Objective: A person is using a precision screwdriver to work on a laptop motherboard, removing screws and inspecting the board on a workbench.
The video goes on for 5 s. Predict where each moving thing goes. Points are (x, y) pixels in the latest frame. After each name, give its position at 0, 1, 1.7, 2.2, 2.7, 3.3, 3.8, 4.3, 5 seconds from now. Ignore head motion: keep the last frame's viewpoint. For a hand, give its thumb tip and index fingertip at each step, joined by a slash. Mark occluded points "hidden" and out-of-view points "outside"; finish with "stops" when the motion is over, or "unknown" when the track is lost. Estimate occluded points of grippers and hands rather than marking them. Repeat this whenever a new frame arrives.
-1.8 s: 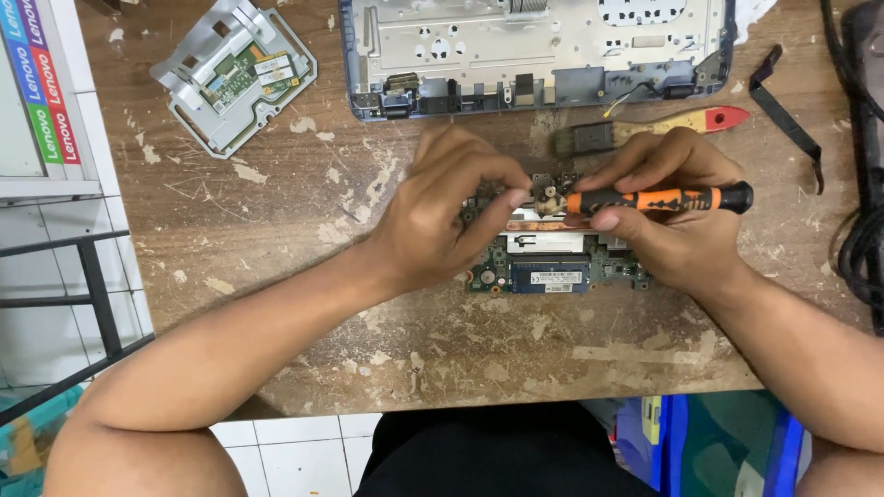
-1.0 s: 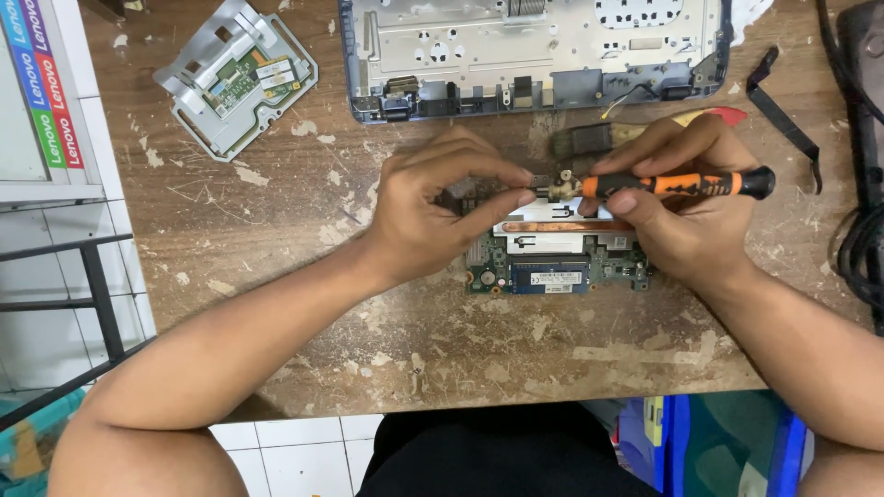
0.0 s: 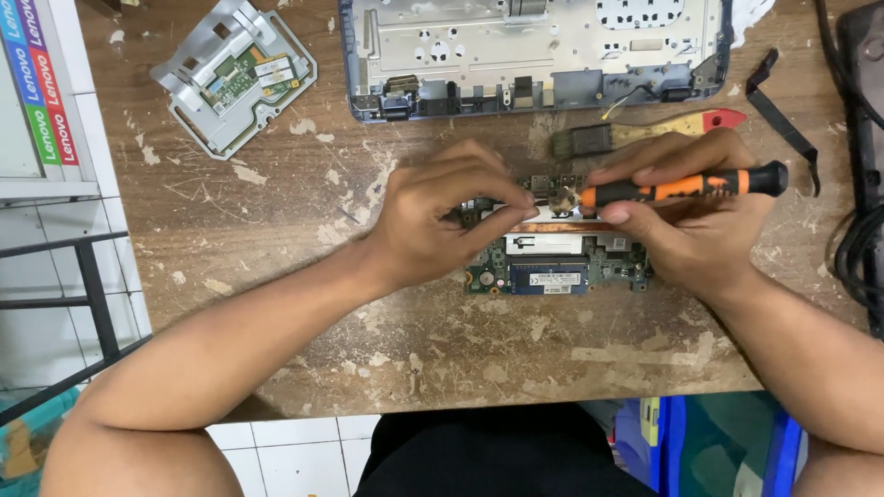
orange and black precision screwdriver: (668, 189) (667, 203) (684, 198) (680, 210) (665, 210) (639, 221) (621, 214) hidden hidden
left hand: (527, 207)/(525, 209) (542, 269)/(547, 215) (470, 192)/(509, 184) (490, 186)/(522, 179) (519, 229)/(541, 210) (519, 226)/(536, 206) (560, 239)/(593, 196) (636, 241)/(665, 211) (626, 216)/(667, 181)
right hand: (606, 210)/(653, 177) (603, 213)/(626, 195) (631, 199)/(653, 184) (624, 210)/(637, 206) (596, 225)/(615, 206) (573, 239)/(584, 195) (556, 220)/(597, 209) (575, 203)/(594, 196) (591, 212)/(606, 196)

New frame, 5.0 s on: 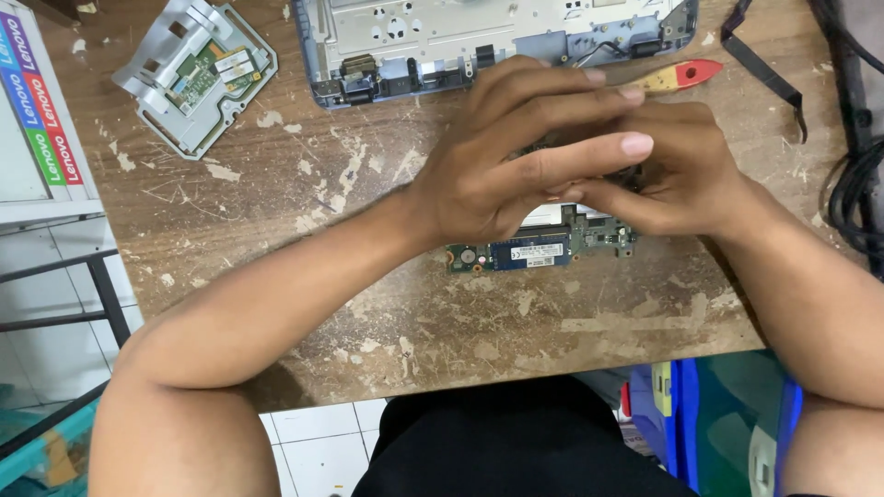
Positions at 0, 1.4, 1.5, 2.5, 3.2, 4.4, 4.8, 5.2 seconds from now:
orange and black precision screwdriver: hidden (601, 179) (602, 178) (598, 161) (606, 155) (606, 160) (606, 144) (615, 167)
left hand: (597, 182)/(631, 140) (602, 208)/(597, 181) (601, 200)/(596, 178) (593, 181)/(609, 151) (588, 176)/(616, 159) (592, 187)/(617, 164) (587, 178)/(621, 153) (596, 185)/(623, 175)
right hand: (568, 183)/(582, 165) (560, 203)/(569, 173) (561, 203)/(553, 166) (567, 179)/(561, 179) (571, 189)/(563, 183) (558, 187)/(582, 180) (556, 176)/(588, 184) (546, 187)/(586, 175)

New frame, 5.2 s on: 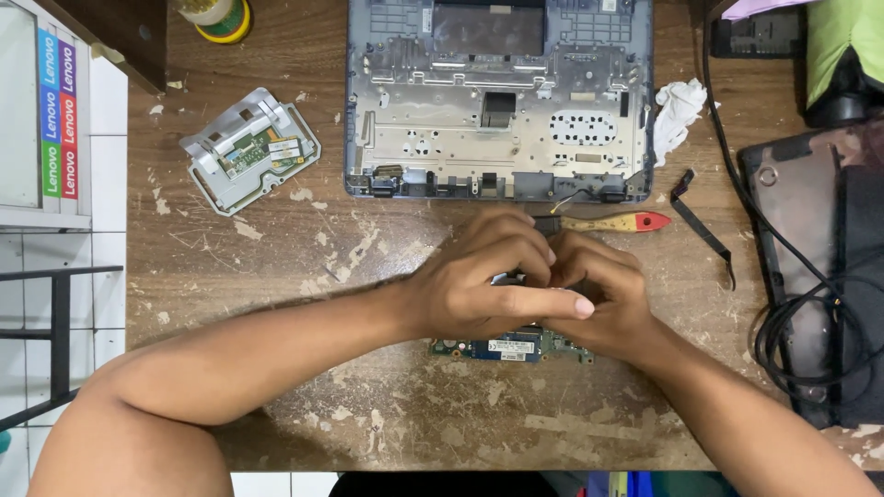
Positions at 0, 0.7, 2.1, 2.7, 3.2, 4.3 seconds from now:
orange and black precision screwdriver: (576, 294) (572, 293) (553, 301) (558, 305) (569, 301) (570, 296)
left hand: (559, 306)/(581, 304) (554, 313)/(575, 301) (545, 333)/(578, 322) (547, 339)/(583, 329) (542, 329)/(573, 314) (554, 306)/(578, 305)
right hand: (519, 299)/(553, 294) (534, 296)/(540, 301) (523, 302)/(547, 306) (534, 309)/(547, 304) (525, 303)/(540, 303) (531, 301)/(541, 308)

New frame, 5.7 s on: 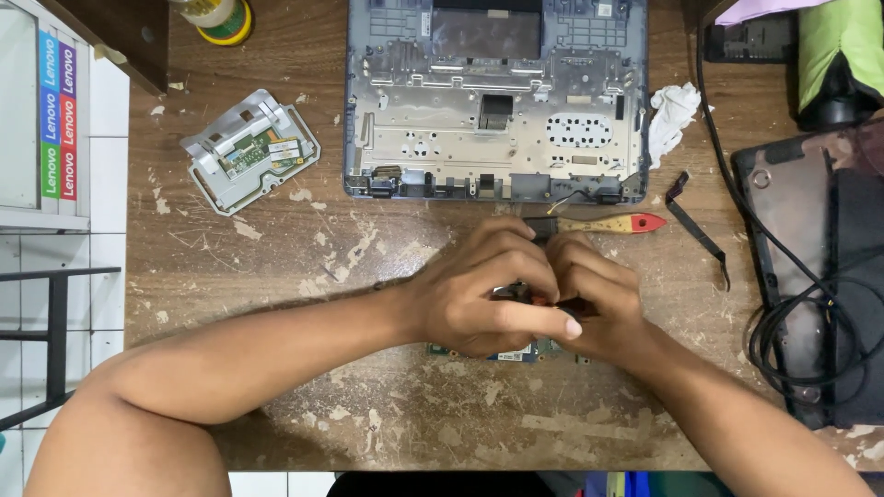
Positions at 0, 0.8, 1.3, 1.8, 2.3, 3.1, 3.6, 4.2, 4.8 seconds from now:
orange and black precision screwdriver: (558, 308) (565, 287) (558, 304) (558, 287) (547, 288) (551, 282) (560, 290) (561, 285) (551, 294)
left hand: (546, 329)/(573, 324) (544, 300)/(570, 296) (554, 313)/(578, 320) (552, 304)/(574, 296) (542, 302)/(568, 304) (544, 302)/(565, 297) (551, 312)/(569, 298) (545, 303)/(571, 298) (541, 305)/(565, 304)
right hand: (520, 301)/(553, 308) (520, 294)/(546, 302) (526, 299)/(546, 301) (524, 298)/(533, 300) (520, 294)/(540, 290) (527, 298)/(535, 292) (523, 307)/(541, 296) (529, 297)/(535, 297) (522, 301)/(548, 296)

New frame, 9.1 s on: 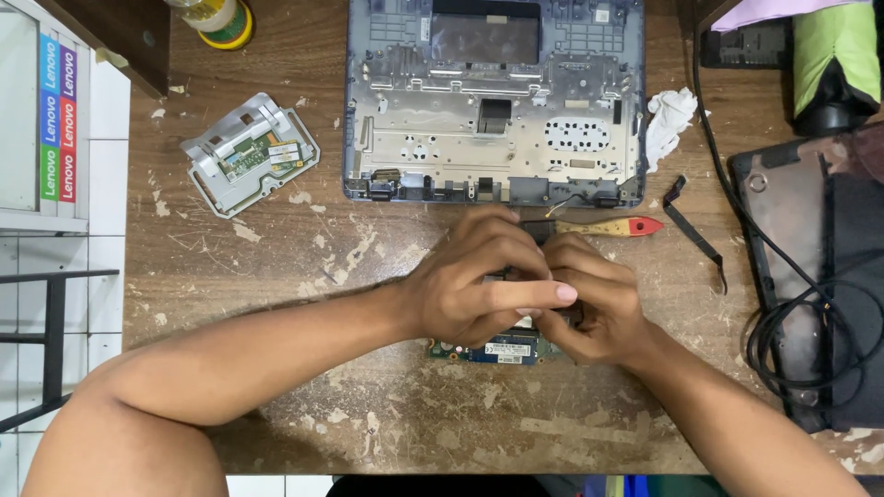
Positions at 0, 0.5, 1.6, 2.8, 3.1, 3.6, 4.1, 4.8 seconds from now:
orange and black precision screwdriver: (557, 286) (564, 302) (536, 308) (495, 323) (497, 326) (506, 329) (506, 329) (503, 337)
left hand: (530, 304)/(565, 294) (532, 307)/(571, 281) (507, 268)/(542, 259) (471, 367)/(538, 305) (446, 316)/(510, 269) (500, 188)/(520, 170) (505, 190)/(528, 165) (529, 388)/(524, 346)
right hand: (521, 300)/(533, 303) (518, 296)/(544, 293) (503, 329)/(504, 306) (480, 334)/(482, 322) (468, 345)/(475, 316) (466, 329)/(509, 327) (464, 327)/(503, 323) (483, 339)/(509, 334)

